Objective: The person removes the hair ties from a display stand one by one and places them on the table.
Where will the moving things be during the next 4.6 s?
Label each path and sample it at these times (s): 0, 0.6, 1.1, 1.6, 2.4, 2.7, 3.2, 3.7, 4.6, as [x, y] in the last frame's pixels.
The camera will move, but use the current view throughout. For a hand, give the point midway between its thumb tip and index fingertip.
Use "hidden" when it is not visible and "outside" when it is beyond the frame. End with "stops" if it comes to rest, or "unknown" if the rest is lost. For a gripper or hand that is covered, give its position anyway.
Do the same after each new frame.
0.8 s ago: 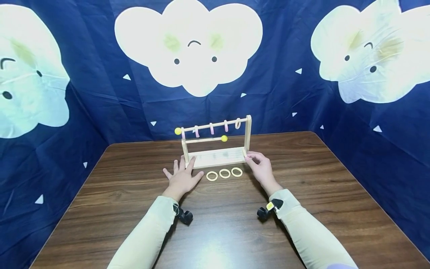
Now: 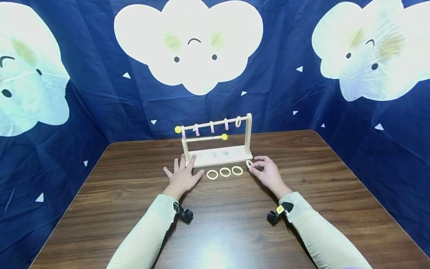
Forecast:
right hand: [245, 169] [243, 173] [243, 171] [247, 153] [242, 151] stops

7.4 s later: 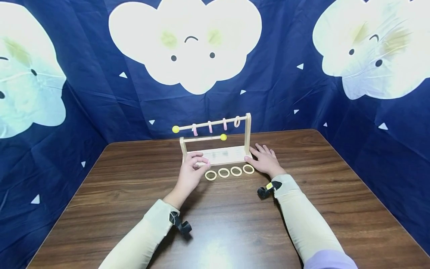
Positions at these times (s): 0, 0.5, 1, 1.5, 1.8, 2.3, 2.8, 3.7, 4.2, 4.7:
pink hair tie: [204, 162] [230, 171] [242, 177] [251, 181] stops
left hand: [204, 165] [221, 177] [235, 182] [243, 183] [246, 184] [246, 182] [231, 156] [193, 137] stops

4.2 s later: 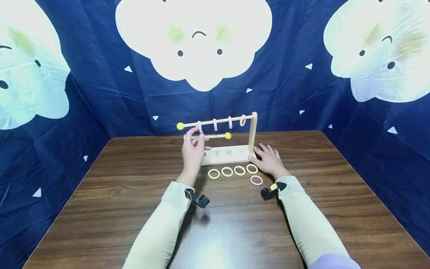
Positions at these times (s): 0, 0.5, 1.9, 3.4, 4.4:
pink hair tie: [200, 127] [200, 127] [183, 127] [175, 127] [186, 142]
left hand: [195, 131] [196, 132] [180, 131] [172, 131] [182, 147]

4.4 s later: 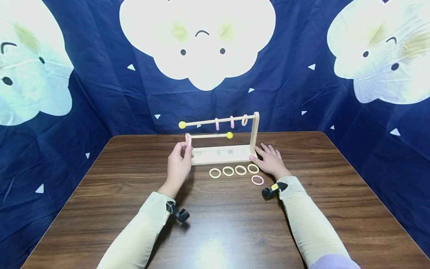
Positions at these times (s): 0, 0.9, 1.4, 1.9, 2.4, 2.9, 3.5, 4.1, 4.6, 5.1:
pink hair tie: [187, 140] [209, 157] [221, 165] [230, 171] [239, 177] [244, 179] stops
left hand: [184, 146] [206, 161] [216, 170] [225, 178] [235, 184] [240, 186] [242, 188] [243, 189] [237, 169] [220, 142]

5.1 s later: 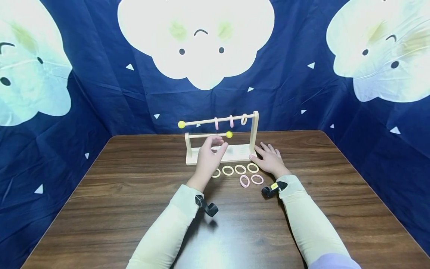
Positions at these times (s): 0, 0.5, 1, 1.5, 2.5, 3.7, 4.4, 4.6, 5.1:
pink hair tie: [216, 123] [216, 123] [217, 124] [215, 124] [201, 123] [185, 125] [180, 126] [175, 126] [172, 127]
left hand: [219, 142] [210, 129] [212, 127] [212, 128] [199, 126] [181, 129] [174, 130] [172, 130] [169, 131]

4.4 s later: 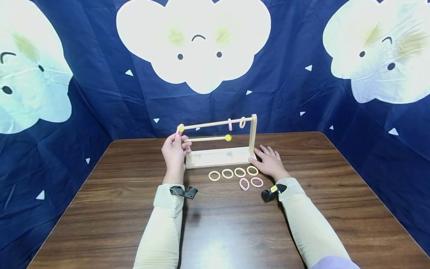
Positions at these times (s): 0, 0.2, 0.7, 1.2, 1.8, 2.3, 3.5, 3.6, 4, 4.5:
pink hair tie: [179, 129] [175, 130] [172, 131] [172, 136] [188, 149] [199, 161] [223, 171] [225, 173] [228, 181] [230, 184]
left hand: [173, 134] [171, 134] [168, 134] [169, 140] [185, 154] [197, 161] [216, 178] [217, 180] [220, 186] [223, 190]

